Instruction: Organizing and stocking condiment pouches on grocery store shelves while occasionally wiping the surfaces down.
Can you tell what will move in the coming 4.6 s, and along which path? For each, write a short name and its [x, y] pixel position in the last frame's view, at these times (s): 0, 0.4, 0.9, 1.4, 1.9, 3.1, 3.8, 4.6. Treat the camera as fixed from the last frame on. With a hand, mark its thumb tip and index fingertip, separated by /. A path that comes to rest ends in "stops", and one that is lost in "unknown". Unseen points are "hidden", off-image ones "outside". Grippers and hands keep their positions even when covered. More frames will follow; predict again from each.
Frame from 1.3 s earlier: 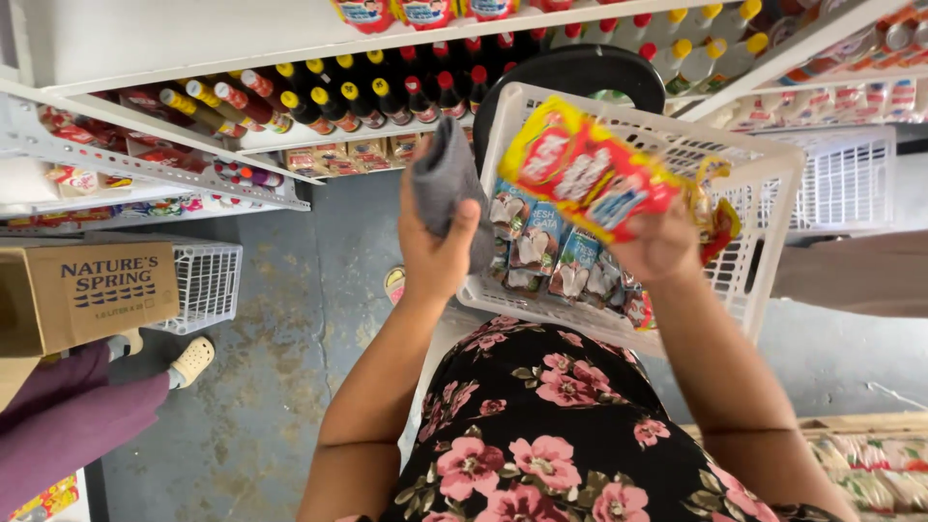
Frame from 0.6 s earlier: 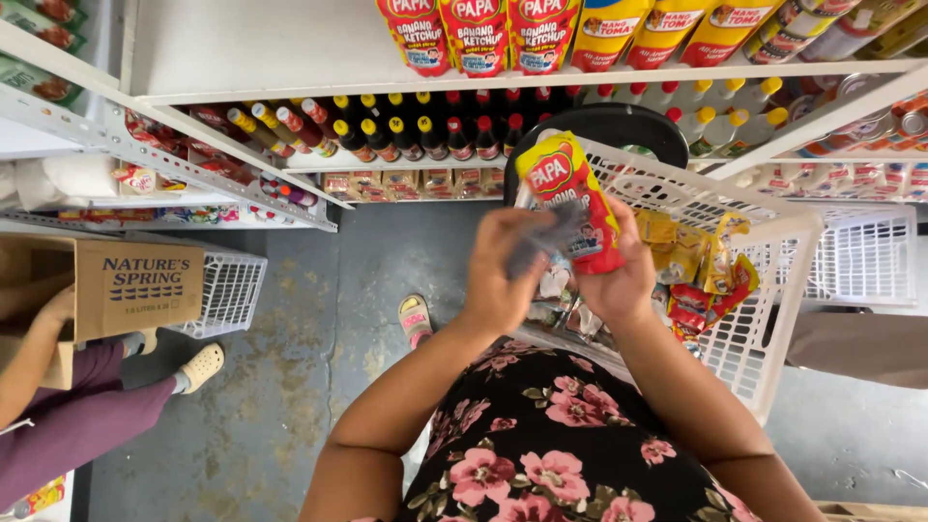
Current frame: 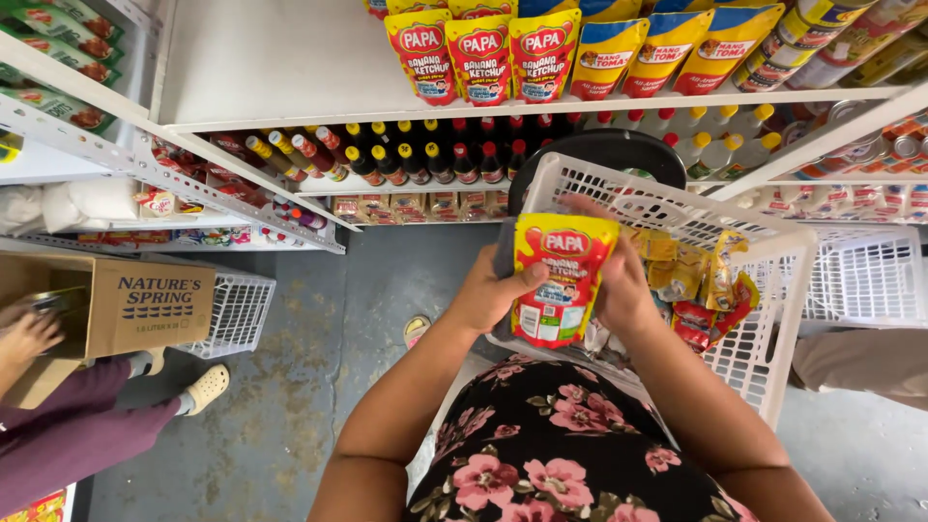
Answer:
gray cloth: [505, 258] [495, 218] [549, 289] [454, 244] [332, 213] [250, 137] outside outside
red and yellow Papa banana ketchup pouch: [558, 278] [553, 266] [599, 216] [508, 237] [410, 219] [324, 145] outside outside
left hand: [539, 264]/[552, 250] [513, 230]/[484, 190] [541, 323]/[563, 278] [496, 249]/[483, 210] [353, 214]/[348, 182] [261, 128]/[269, 116] outside outside
right hand: [612, 274]/[604, 196] [601, 228]/[555, 207] [656, 202]/[622, 160] [548, 222]/[554, 167] [440, 177]/[426, 187] [335, 114]/[335, 128] [403, 150]/[407, 139] [426, 145]/[422, 144]

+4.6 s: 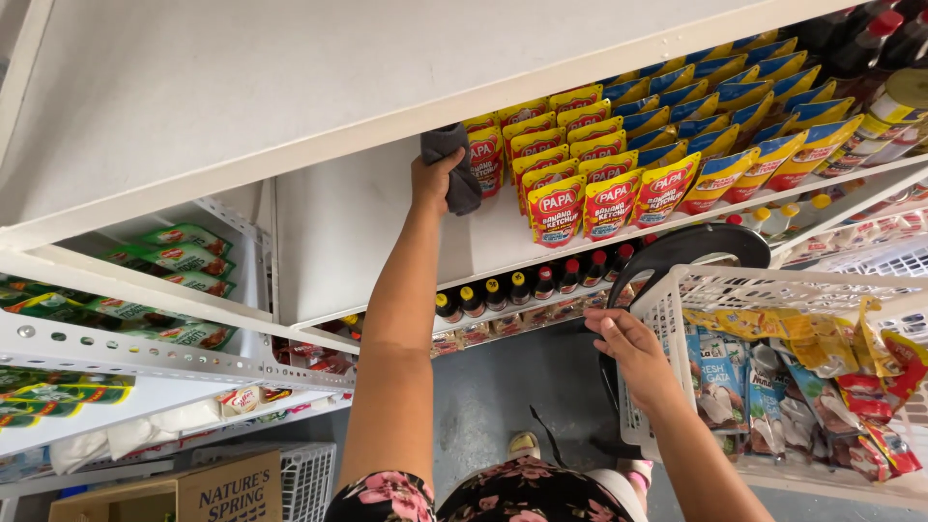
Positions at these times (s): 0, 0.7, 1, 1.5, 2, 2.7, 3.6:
gray cloth: [452, 165] [435, 160] [439, 201] [654, 324] [701, 365] [706, 366] [699, 360]
left hand: [461, 149]/[454, 143] [449, 147]/[440, 141] [441, 186]/[438, 177] [646, 308]/[658, 295] [698, 375]/[689, 349] stops
right hand: [607, 320]/[590, 316] [613, 314]/[596, 311] [662, 297]/[642, 294] [843, 305]/[823, 305] [796, 333]/[791, 325] [809, 383]/[838, 385] [768, 450]/[752, 433]

